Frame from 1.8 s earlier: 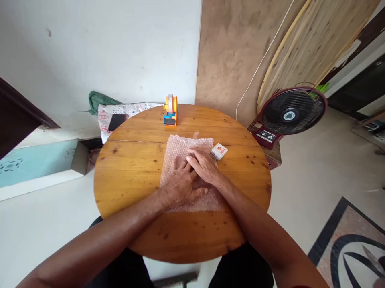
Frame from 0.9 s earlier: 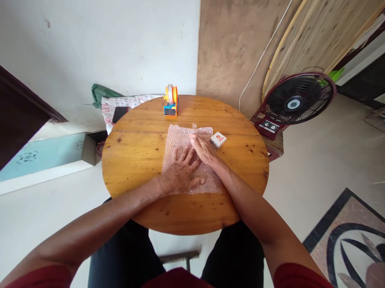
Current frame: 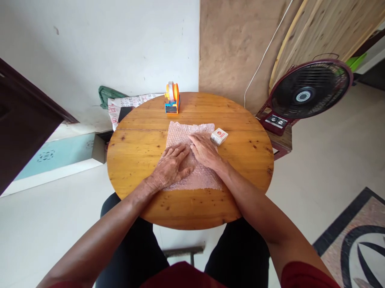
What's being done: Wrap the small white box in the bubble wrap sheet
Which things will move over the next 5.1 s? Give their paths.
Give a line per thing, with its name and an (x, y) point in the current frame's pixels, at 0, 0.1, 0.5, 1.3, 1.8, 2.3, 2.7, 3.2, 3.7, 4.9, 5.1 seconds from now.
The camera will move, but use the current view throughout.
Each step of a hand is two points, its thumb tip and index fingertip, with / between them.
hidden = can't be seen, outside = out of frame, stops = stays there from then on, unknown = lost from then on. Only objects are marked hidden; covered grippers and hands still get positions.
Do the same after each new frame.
small white box with red logo: (219, 136) (219, 136) (219, 136) (219, 136) (221, 136) (175, 186) (193, 150) (193, 156) stops
pink bubble wrap sheet: (192, 155) (191, 155) (187, 155) (189, 156) (189, 155) (188, 157) (187, 157) (186, 158) (187, 156) (190, 149) (190, 147)
left hand: (192, 168)/(190, 150) (192, 169)/(189, 151) (188, 173)/(188, 151) (214, 204)/(215, 176) (216, 208)/(215, 176) unknown
right hand: (192, 145)/(187, 136) (192, 147)/(189, 138) (205, 173)/(203, 158) (224, 145)/(221, 141) (220, 137)/(222, 131) (179, 189)/(171, 167) (193, 149)/(189, 141) (195, 163)/(189, 149) (197, 164)/(190, 152) (208, 161)/(201, 142) (203, 159)/(200, 151)

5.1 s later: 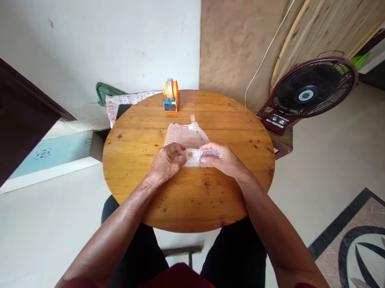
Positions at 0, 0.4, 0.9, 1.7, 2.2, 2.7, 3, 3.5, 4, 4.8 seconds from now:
left hand: (188, 155)/(184, 159) (190, 153)/(184, 158) (187, 153)/(184, 157) (190, 152)/(190, 146) (189, 152)/(195, 153) (188, 153)/(188, 142) (177, 154)/(175, 153) (177, 156)/(166, 152) (181, 156)/(167, 144) (189, 151)/(185, 153)
right hand: (202, 160)/(199, 151) (200, 152)/(200, 154) (201, 151)/(201, 153) (203, 148)/(204, 145) (204, 149)/(201, 146) (192, 162)/(188, 159) (192, 161)/(190, 160) (192, 161)/(190, 160) (195, 160)/(186, 156) (192, 160)/(189, 157)

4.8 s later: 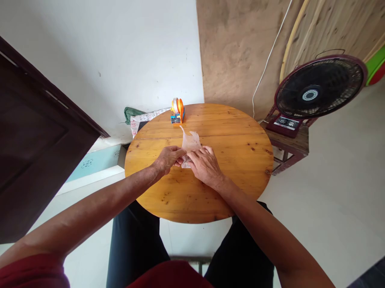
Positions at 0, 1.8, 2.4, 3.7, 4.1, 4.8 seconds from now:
left hand: (187, 153)/(184, 155) (191, 160)/(195, 158) (192, 160)/(196, 156) (188, 161)/(192, 160) (186, 158)/(190, 158) (195, 158)/(190, 160)
right hand: (190, 161)/(188, 159) (207, 158)/(213, 148) (205, 156)/(213, 162) (193, 158)/(192, 155) (192, 158)/(190, 158) (198, 159)/(191, 164)

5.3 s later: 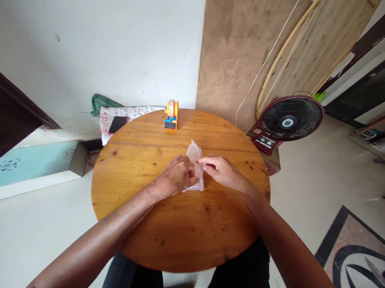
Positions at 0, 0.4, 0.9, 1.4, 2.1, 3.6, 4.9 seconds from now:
left hand: (196, 179)/(191, 180) (197, 179)/(199, 161) (197, 181)/(200, 156) (196, 182)/(201, 153) (197, 181)/(203, 155) (198, 181)/(204, 155) (197, 180)/(200, 166)
right hand: (207, 167)/(195, 166) (207, 160)/(199, 162) (210, 154)/(202, 153) (203, 158)/(200, 157) (206, 156)/(199, 154) (203, 156)/(195, 152) (198, 153)/(198, 153)

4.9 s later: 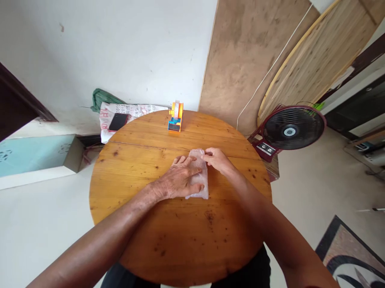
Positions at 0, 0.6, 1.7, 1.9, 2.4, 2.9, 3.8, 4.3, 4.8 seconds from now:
pink bubble wrap sheet: (198, 174) (198, 172) (198, 171) (199, 170) (200, 171) (199, 183) (200, 192) (198, 195) (196, 194)
left hand: (201, 187)/(204, 172) (201, 187)/(205, 171) (201, 186)/(201, 180) (200, 186)/(201, 181) (199, 186)/(201, 178) (199, 185)/(195, 171) (194, 188)/(196, 184) (192, 201)/(201, 187) (182, 201)/(196, 185)
right hand: (201, 157)/(201, 157) (198, 157)/(204, 161) (201, 155)/(205, 160) (201, 154)/(201, 155) (203, 162)/(204, 160) (204, 181)/(203, 181) (205, 194)/(198, 192) (207, 202)/(198, 197) (207, 211)/(198, 193)

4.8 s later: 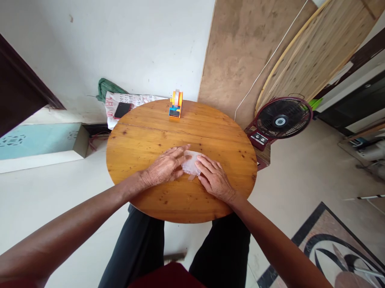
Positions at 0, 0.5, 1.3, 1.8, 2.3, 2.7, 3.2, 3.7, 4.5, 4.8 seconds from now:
pink bubble wrap sheet: (192, 163) (194, 160) (192, 149) (192, 152) (193, 154) (194, 155) (192, 153) (189, 154) (191, 151) (190, 150)
left hand: (181, 169)/(192, 157) (190, 162)/(200, 152) (195, 148)/(200, 147) (198, 153)/(199, 150) (199, 156)/(202, 151) (200, 157)/(202, 149) (199, 149)/(200, 149) (196, 142)/(197, 148) (195, 140)/(198, 144) (196, 147)/(198, 143)
right hand: (201, 176)/(194, 162) (199, 171)/(195, 155) (198, 145)/(194, 145) (200, 146)/(199, 145) (204, 144)/(203, 144) (206, 145)/(203, 147) (201, 149)/(198, 150) (197, 155)/(193, 148) (197, 155)/(200, 139) (193, 159)/(198, 139)

